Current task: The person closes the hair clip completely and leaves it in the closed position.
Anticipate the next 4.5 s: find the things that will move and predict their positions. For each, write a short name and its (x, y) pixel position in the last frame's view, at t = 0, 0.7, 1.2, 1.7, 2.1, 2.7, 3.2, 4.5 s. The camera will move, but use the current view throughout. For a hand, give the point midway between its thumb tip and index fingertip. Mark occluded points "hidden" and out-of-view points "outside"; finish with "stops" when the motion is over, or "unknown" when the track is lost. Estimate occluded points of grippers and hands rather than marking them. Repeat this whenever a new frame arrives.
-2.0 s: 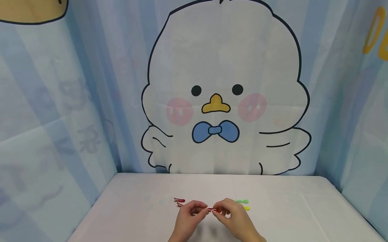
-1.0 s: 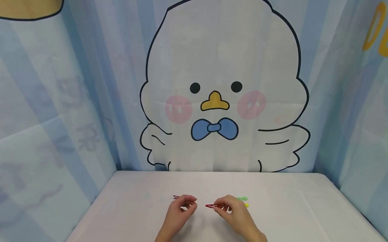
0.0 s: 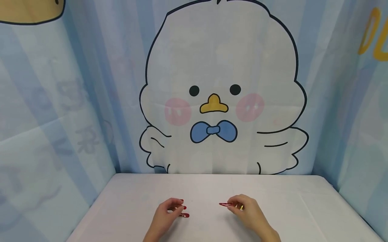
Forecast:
red snap hair clip: (226, 204) (234, 205) (240, 208) (241, 212) stops
red snap hair clip: (184, 215) (184, 215) (184, 215) (184, 215) (183, 215) (183, 216) (181, 214) (192, 203)
left hand: (185, 203) (179, 209) (179, 212) (179, 213) (180, 213) (180, 213) (178, 211) (189, 201)
right hand: (228, 205) (237, 205) (242, 208) (244, 211) (244, 211) (244, 211) (247, 204) (238, 194)

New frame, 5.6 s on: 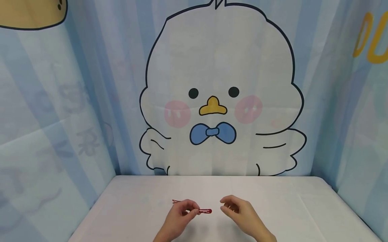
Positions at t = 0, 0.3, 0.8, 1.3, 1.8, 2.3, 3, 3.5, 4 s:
red snap hair clip: (205, 211) (206, 212) (209, 212) (210, 213) (209, 213) (210, 212) (210, 213) (211, 211) (217, 205)
left hand: (200, 207) (202, 208) (205, 209) (207, 209) (206, 211) (206, 211) (206, 209) (205, 208) (194, 201)
right hand: (221, 203) (217, 205) (214, 210) (214, 210) (214, 211) (213, 210) (212, 213) (215, 210) (221, 205)

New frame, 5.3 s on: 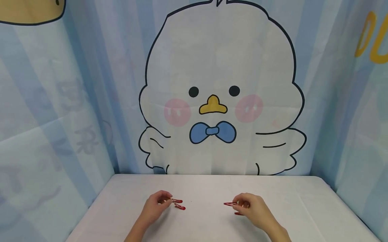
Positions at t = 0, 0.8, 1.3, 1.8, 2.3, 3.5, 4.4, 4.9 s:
red snap hair clip: (230, 204) (236, 208) (240, 211) (241, 213) (242, 216) (243, 220) (246, 221) (246, 221)
red snap hair clip: (180, 207) (180, 207) (180, 207) (180, 207) (181, 206) (183, 202) (191, 200) (194, 203)
left hand: (173, 197) (175, 200) (177, 201) (177, 203) (178, 204) (179, 200) (187, 198) (191, 199)
right hand: (234, 204) (240, 208) (244, 211) (245, 214) (245, 215) (245, 216) (237, 203) (232, 202)

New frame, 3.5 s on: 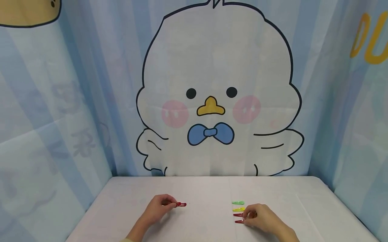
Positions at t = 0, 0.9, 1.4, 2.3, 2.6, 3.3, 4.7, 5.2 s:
red snap hair clip: (181, 204) (189, 202) (192, 205) (200, 212) (202, 214) (203, 218) stops
left hand: (177, 203) (186, 200) (189, 201) (196, 209) (198, 210) (202, 214) stops
right hand: (244, 218) (236, 205) (230, 204) (213, 208) (209, 210) (207, 215) stops

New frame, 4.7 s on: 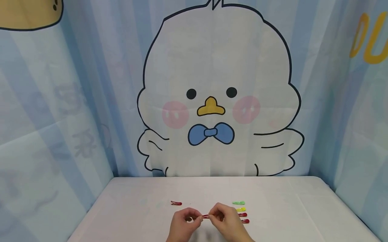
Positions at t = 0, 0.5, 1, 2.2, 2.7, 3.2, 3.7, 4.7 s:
red snap hair clip: (206, 216) (206, 215) (206, 216) (209, 212) (216, 213) (224, 213) (230, 213) (236, 218)
left hand: (203, 215) (202, 212) (202, 212) (197, 206) (190, 203) (181, 201) (173, 197) (172, 199)
right hand: (210, 214) (208, 213) (208, 215) (212, 211) (219, 212) (227, 212) (232, 213) (239, 219)

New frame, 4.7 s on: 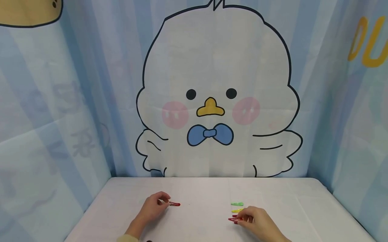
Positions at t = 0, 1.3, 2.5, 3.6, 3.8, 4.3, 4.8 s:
red snap hair clip: (235, 219) (241, 230) (247, 230) stops
red snap hair clip: (175, 204) (176, 204) (180, 199) (193, 207) (196, 208) (203, 213) (204, 214)
left hand: (171, 200) (173, 201) (177, 196) (189, 203) (191, 204) (198, 208) (202, 209)
right hand: (237, 220) (244, 228) (241, 217) (223, 207) (220, 206) (211, 206) (208, 208)

